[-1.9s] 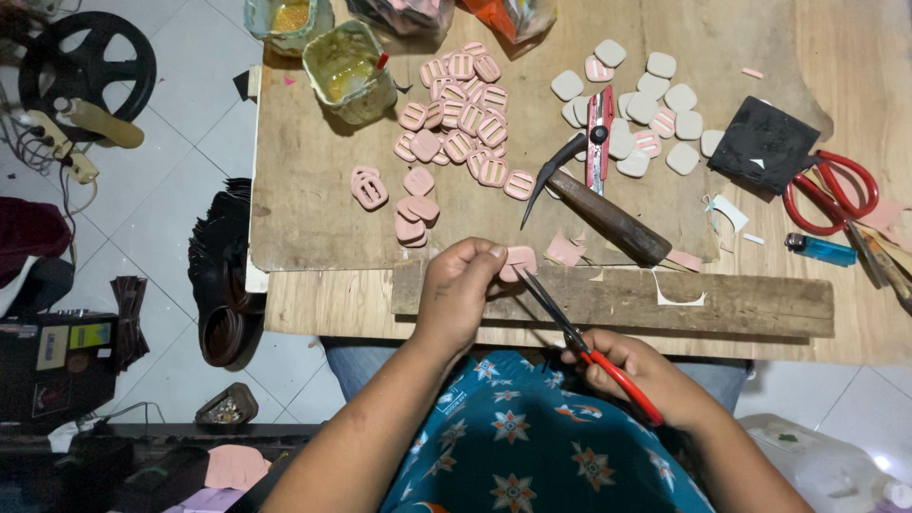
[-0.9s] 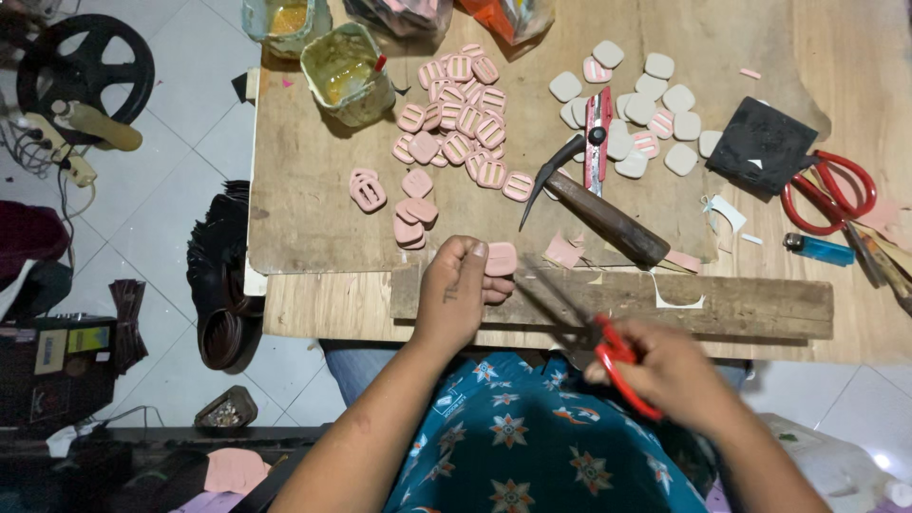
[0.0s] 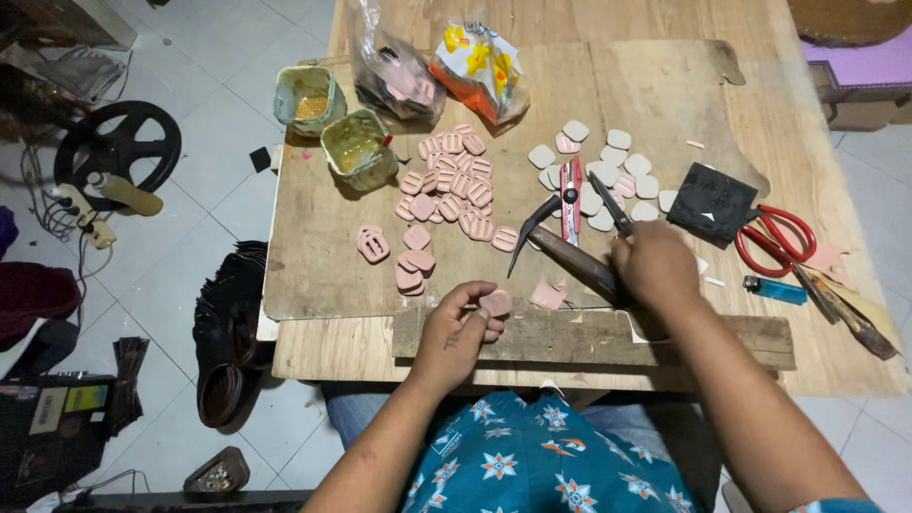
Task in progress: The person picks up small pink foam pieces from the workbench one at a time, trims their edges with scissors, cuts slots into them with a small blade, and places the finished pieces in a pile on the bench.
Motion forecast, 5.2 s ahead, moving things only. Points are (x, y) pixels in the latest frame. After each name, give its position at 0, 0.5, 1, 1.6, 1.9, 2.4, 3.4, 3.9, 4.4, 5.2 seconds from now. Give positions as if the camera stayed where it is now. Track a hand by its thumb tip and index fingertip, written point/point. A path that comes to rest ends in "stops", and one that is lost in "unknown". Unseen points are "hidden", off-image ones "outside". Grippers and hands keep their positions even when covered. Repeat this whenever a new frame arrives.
wooden-handled hammer: (566, 254) (582, 235) (601, 357) (600, 429) (600, 429) (600, 429) (609, 394) (610, 394) (623, 404) (639, 435)
pink rounded-square buckle piece: (494, 304) (500, 303) (516, 331) (565, 385) (554, 380) (554, 372) (533, 321) (538, 342) (546, 363) (538, 402)
left hand: (493, 300)/(502, 280) (493, 297)/(495, 289) (497, 327)/(505, 325) (557, 370)/(564, 377) (549, 366)/(555, 370) (547, 358)/(555, 364) (522, 328)/(522, 322) (520, 342)/(526, 337) (526, 360)/(528, 355) (542, 385)/(554, 375)
right hand: (595, 225)/(622, 221) (571, 255)/(601, 232) (586, 388)/(565, 362) (665, 416)/(639, 417) (684, 427)/(687, 452) (704, 446)/(715, 419) (580, 396)/(573, 361) (560, 400)/(572, 369) (561, 407)/(596, 395) (576, 449)/(607, 423)

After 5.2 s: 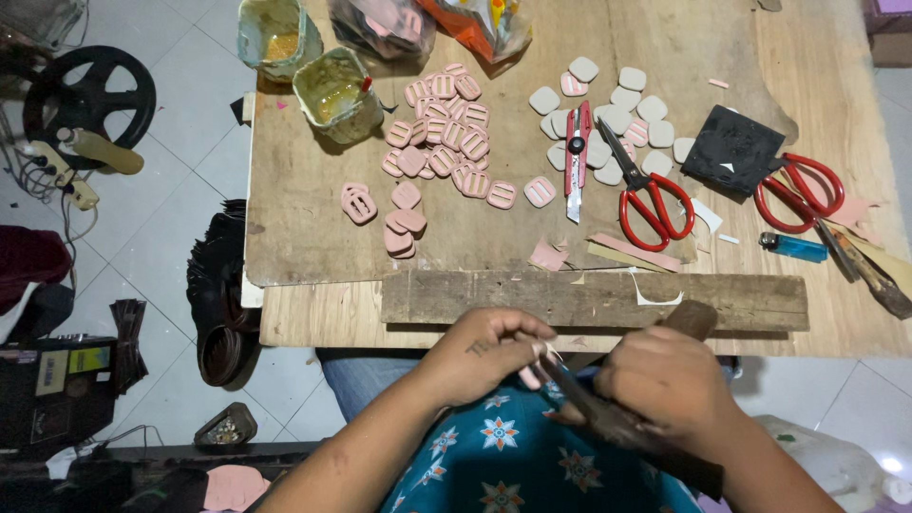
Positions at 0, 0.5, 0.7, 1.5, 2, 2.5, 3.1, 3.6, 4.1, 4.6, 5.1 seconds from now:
wooden-handled hammer: (641, 406) (615, 375) (611, 376) (630, 386) (615, 336) (603, 347) (609, 354) (599, 369) (597, 347) (582, 308) (598, 322)
pink rounded-square buckle piece: (536, 366) (533, 305) (537, 304) (554, 340) (515, 292) (524, 322) (525, 319) (537, 326) (519, 296) stops
left hand: (540, 350)/(553, 339) (518, 302)/(525, 298) (521, 304)/(526, 299) (533, 329)/(536, 330) (500, 303)/(496, 299) (508, 322)/(525, 306) (513, 319)/(531, 305) (525, 327)/(542, 318) (507, 309)/(510, 296) (510, 325)/(515, 308) (512, 324)/(512, 310)
right hand: (574, 416)/(607, 391) (552, 369)/(584, 358) (554, 369)/(577, 356) (564, 383)/(596, 378) (577, 325)/(601, 320) (562, 356)/(572, 341) (560, 360)/(577, 348) (556, 362)/(568, 352) (577, 342)/(585, 319) (563, 326)/(558, 288) (581, 341)/(572, 306)

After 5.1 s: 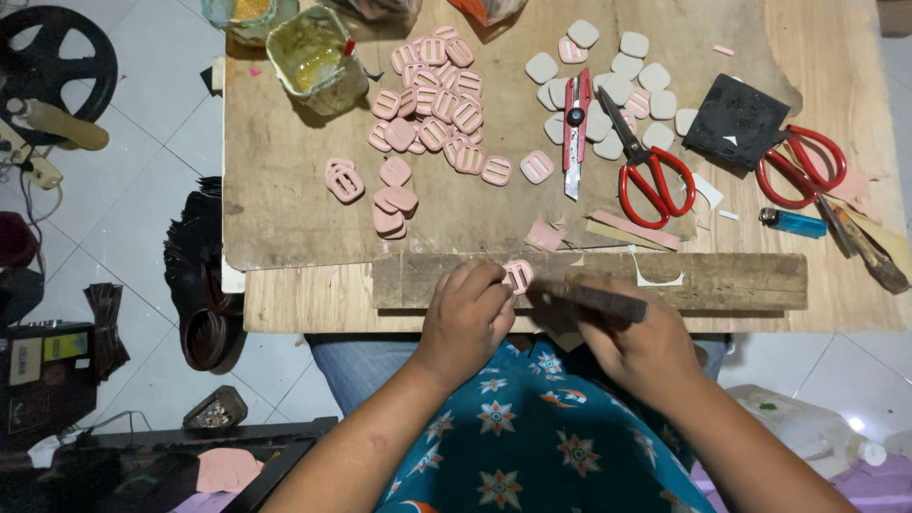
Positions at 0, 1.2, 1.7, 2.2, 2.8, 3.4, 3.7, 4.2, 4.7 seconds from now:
wooden-handled hammer: (598, 304) (588, 291) (630, 346) (610, 360) (597, 365) (600, 361) (594, 361) (590, 344) (618, 289)
pink rounded-square buckle piece: (517, 276) (517, 278) (520, 273) (532, 294) (547, 296) (526, 290) (527, 290) (537, 299) (520, 289)
left hand: (508, 305)/(508, 291) (518, 301)/(511, 286) (509, 279)/(516, 251) (521, 293)/(538, 279) (528, 304)/(539, 287) (512, 291)/(519, 278) (516, 288)/(524, 279) (518, 305)/(532, 297) (500, 303)/(504, 284)
right hand: (579, 322)/(571, 287) (568, 306)/(565, 268) (589, 342)/(593, 326) (567, 354)/(552, 319) (571, 360)/(567, 336) (565, 359)/(556, 323) (559, 371)/(553, 330) (547, 349)/(547, 334) (587, 320)/(602, 315)

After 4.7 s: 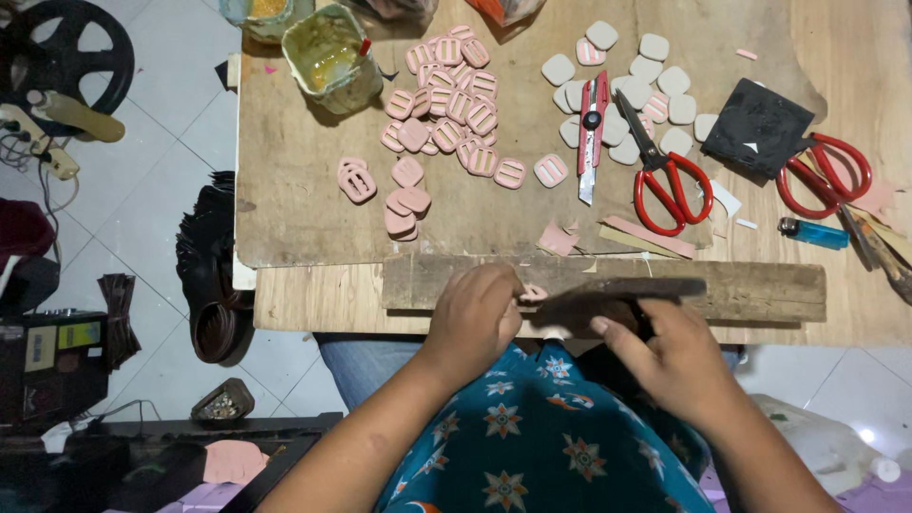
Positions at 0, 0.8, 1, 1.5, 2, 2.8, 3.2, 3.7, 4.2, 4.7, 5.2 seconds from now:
wooden-handled hammer: (630, 296) (595, 314) (586, 317) (594, 305) (605, 305) (605, 303) (602, 297) (609, 342) (603, 355) (619, 360) (609, 374)
pink rounded-square buckle piece: (530, 294) (526, 294) (527, 292) (526, 297) (461, 236) (388, 215) (352, 204) stops
pink rounded-square buckle piece: (415, 200) (415, 200) (415, 200) (415, 200) (415, 200) (415, 200) (423, 193) (520, 271) (529, 281) (555, 321) (530, 374)
left hand: (510, 306)/(514, 288) (525, 320)/(520, 308) (524, 321)/(520, 310) (525, 319)/(519, 305) (452, 237)/(448, 231) (420, 207)/(403, 190) (418, 196)/(419, 190) (502, 271)/(509, 259) (519, 294)/(527, 282) (538, 315)/(547, 308) (546, 351)/(555, 350)
right hand: (597, 327)/(612, 322) (572, 331)/(564, 293) (559, 330)/(554, 289) (568, 314)/(567, 284) (591, 305)/(585, 262) (589, 305)/(592, 263) (583, 306)/(591, 271) (578, 343)/(580, 319) (565, 356)/(561, 318) (549, 354)/(573, 340) (540, 389)/(551, 376)

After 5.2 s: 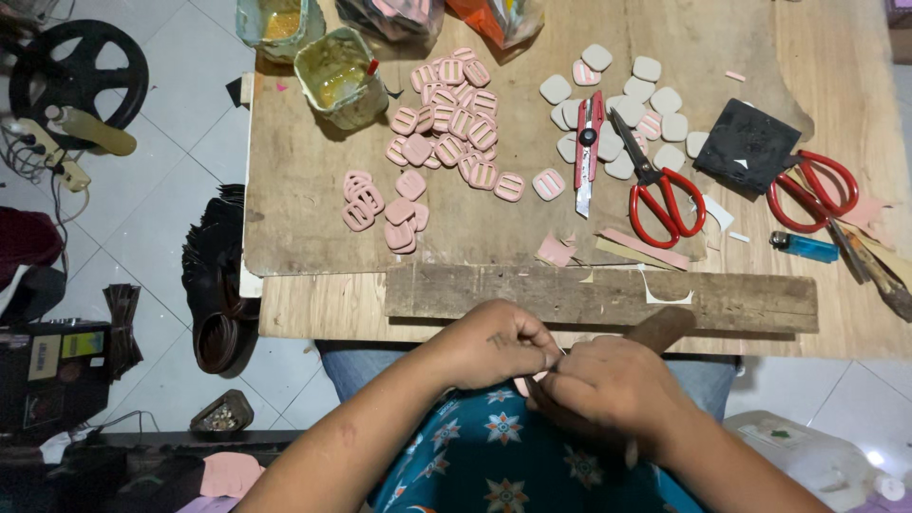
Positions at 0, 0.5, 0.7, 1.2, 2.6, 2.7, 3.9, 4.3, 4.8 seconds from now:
wooden-handled hammer: (606, 382) (614, 373) (617, 373) (609, 371) (602, 294) (594, 300) (592, 336) (602, 326) (604, 310)
pink rounded-square buckle piece: (529, 382) (529, 310) (530, 303) (541, 306) (527, 294) (527, 294) (534, 299) stops
left hand: (545, 361)/(554, 359) (523, 314)/(532, 304) (515, 299)/(522, 298) (532, 324)/(536, 319) (521, 318)/(521, 303) (522, 318)/(522, 307) (536, 324)/(536, 269) stops
right hand: (538, 397)/(549, 384) (580, 396)/(574, 367) (563, 369)/(580, 352) (570, 375)/(574, 351) (583, 318)/(591, 307) (569, 323)/(573, 305) (580, 353)/(566, 306) (581, 337)/(580, 291) (583, 325)/(583, 286)

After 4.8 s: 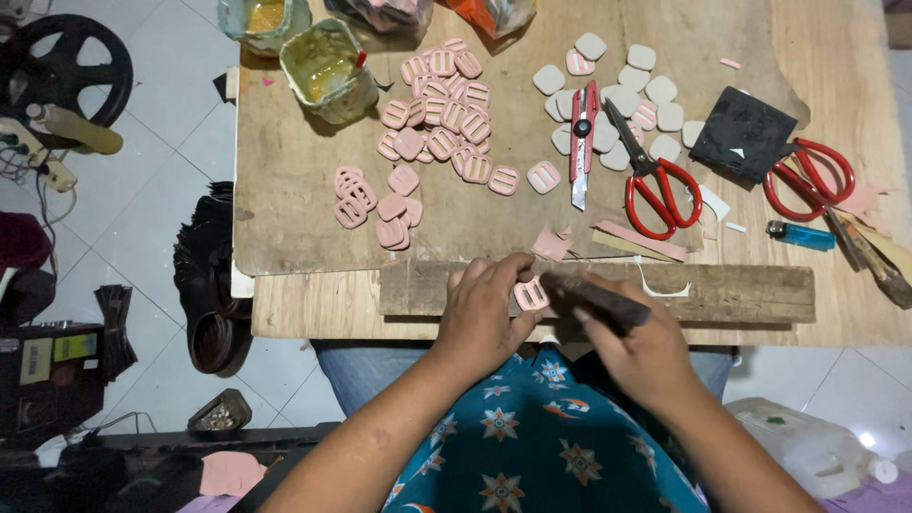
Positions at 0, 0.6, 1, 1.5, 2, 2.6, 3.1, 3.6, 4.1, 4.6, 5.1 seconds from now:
wooden-handled hammer: (601, 304) (615, 368) (606, 370) (607, 362) (593, 367) (606, 369) (613, 354) (598, 365) (601, 360) (594, 366) (628, 293)
pink rounded-square buckle piece: (530, 295) (524, 285) (533, 297) (524, 293) (533, 300) (531, 302) (536, 318) (541, 315) (530, 315) (523, 320) (520, 282)
left hand: (531, 317)/(528, 261) (515, 292)/(521, 267) (527, 300)/(540, 276) (515, 299)/(529, 276) (521, 304)/(533, 289) (515, 307)/(529, 285) (525, 314)/(538, 302) (525, 314)/(544, 301) (513, 315)/(537, 300) (523, 322)/(533, 311) (514, 311)/(519, 298)
right hand: (580, 319)/(580, 280) (588, 371)/(579, 328) (574, 365)/(566, 330) (578, 372)/(563, 333) (569, 373)/(554, 343) (575, 372)/(567, 349) (573, 354)/(572, 350) (559, 373)/(556, 339) (572, 364)/(564, 339) (551, 368)/(555, 345) (597, 325)/(606, 308)

